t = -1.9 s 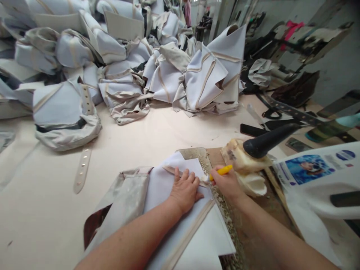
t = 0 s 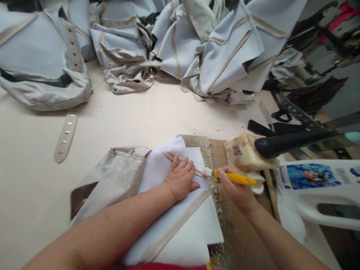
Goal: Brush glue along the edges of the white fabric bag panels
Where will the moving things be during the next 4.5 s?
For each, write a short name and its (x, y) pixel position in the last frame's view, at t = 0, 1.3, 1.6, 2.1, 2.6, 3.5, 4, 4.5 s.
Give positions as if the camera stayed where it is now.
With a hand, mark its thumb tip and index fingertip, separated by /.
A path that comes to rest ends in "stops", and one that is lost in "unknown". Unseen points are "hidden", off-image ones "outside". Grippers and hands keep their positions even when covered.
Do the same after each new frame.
yellow-handled glue brush: (229, 177) (224, 177) (239, 176) (238, 203) (242, 204) (283, 195) (303, 208) (313, 216)
left hand: (200, 185)/(196, 169) (201, 184)/(197, 168) (210, 219)/(205, 196) (208, 234)/(205, 209) (207, 233)/(204, 209) (204, 229)/(205, 207) (204, 230)/(204, 208) (206, 233)/(204, 209)
right hand: (216, 172)/(217, 180) (216, 170)/(216, 178) (230, 172)/(227, 171) (224, 197)/(224, 205) (227, 200)/(222, 200) (268, 187)/(267, 186) (286, 201)/(281, 196) (295, 208)/(289, 200)

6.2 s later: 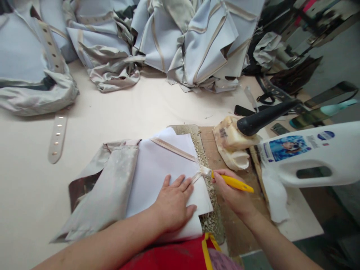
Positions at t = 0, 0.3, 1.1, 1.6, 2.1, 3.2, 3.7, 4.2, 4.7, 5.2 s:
yellow-handled glue brush: (227, 180) (221, 162) (213, 122) (255, 148) (293, 161) (214, 118) (216, 124) (221, 136) (221, 140) (224, 151)
white fabric bag panel with grey lining: (142, 186) (144, 187) (148, 181) (142, 194) hidden (159, 157) (159, 156) (159, 160) (158, 161) (157, 162)
left hand: (197, 207)/(196, 187) (193, 205)/(195, 186) (164, 138)/(158, 138) (154, 141)/(153, 143) unknown
right hand: (214, 174)/(212, 176) (211, 158)/(209, 163) (205, 120)/(202, 123) (242, 140)/(243, 148) (275, 147)/(273, 152) (207, 116)/(205, 121) (210, 121)/(208, 126) (211, 136)/(212, 142) (211, 138)/(210, 143) (216, 148)/(217, 154)

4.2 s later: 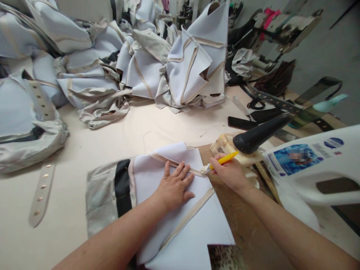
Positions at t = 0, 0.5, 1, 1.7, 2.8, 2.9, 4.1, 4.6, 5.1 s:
yellow-handled glue brush: (220, 161) (222, 166) (229, 179) (229, 186) (261, 264) outside hidden hidden (170, 136)
white fabric bag panel with grey lining: (157, 201) (156, 203) (156, 204) (155, 204) (153, 199) (153, 199) (6, 172) outside outside
left hand: (195, 195)/(194, 176) (196, 195)/(194, 176) (196, 196)/(195, 177) (205, 214)/(202, 188) (204, 214)/(202, 189) (204, 216)/(203, 190) outside outside (49, 132)/(36, 123)
right hand: (211, 163)/(213, 169) (211, 165)/(211, 170) (219, 176)/(221, 184) (218, 185)/(220, 191) (240, 247)/(242, 260) (243, 265)/outside unknown

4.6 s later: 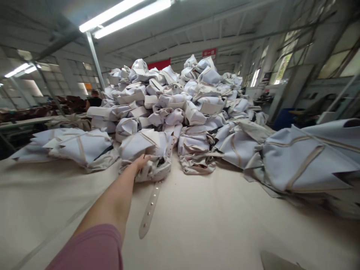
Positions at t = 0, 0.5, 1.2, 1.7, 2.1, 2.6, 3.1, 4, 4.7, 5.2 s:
yellow-handled glue brush: hidden (340, 245) (285, 157) outside hidden hidden outside outside outside outside
white fabric bag panel with grey lining: (143, 154) (153, 158) stops
white fabric bag panel with grey lining: (312, 164) (312, 164) (321, 157) outside outside hidden outside outside outside outside
left hand: (151, 155)/(148, 153) (180, 165)/(177, 157) (215, 198)/(208, 189) (206, 240)/(203, 219) outside/(235, 233) outside/(282, 266) outside outside unknown

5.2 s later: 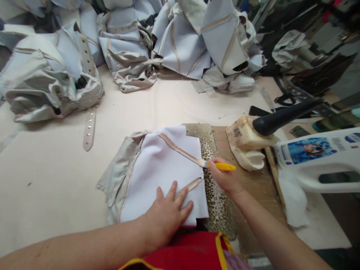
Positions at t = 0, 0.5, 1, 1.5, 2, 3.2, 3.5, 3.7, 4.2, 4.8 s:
yellow-handled glue brush: (218, 166) (247, 154) (227, 159) (234, 165) (230, 168) (242, 208) (243, 199) (240, 186) (250, 162) (292, 160)
white fabric bag panel with grey lining: (156, 176) (166, 172) (168, 173) (168, 173) (167, 171) (169, 167) (168, 166) (168, 166) (173, 173) (170, 146)
left hand: (180, 230)/(193, 204) (204, 220)/(202, 202) (203, 174)/(202, 165) (203, 173)/(202, 165) (203, 174)/(202, 164) (208, 200)/(209, 183) (207, 200)/(209, 182) (207, 199)/(209, 181) (186, 138)/(186, 124) (172, 98)/(169, 107)
right hand: (211, 161)/(210, 167) (234, 148)/(232, 152) (218, 158)/(219, 163) (222, 163)/(222, 169) (222, 163)/(220, 169) (232, 196)/(230, 205) (235, 192)/(236, 203) (229, 178)/(226, 184) (241, 156)/(238, 156) (281, 155)/(274, 162)

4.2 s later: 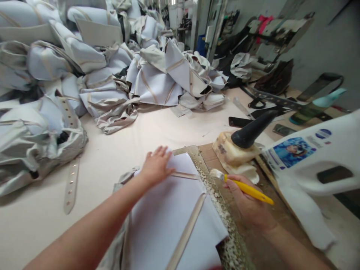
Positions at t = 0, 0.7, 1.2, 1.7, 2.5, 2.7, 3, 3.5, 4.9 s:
yellow-handled glue brush: (242, 186) (283, 173) (283, 200) (292, 197) (308, 192) (297, 188) (253, 172) (209, 154) (226, 186)
white fabric bag panel with grey lining: (166, 221) (152, 192) (124, 195) (156, 211) (160, 219) (160, 218) (158, 218) (158, 217) (156, 226)
left hand: (173, 172)/(171, 156) (143, 144)/(146, 148) (164, 247)/(169, 238) (164, 167)/(157, 154) (188, 184)/(192, 173) (194, 194)/(197, 182) (193, 193)/(196, 181) (194, 192)/(197, 181) (195, 211)/(199, 195)
right hand: (231, 182)/(229, 180) (270, 169)/(267, 178) (268, 196)/(263, 190) unknown

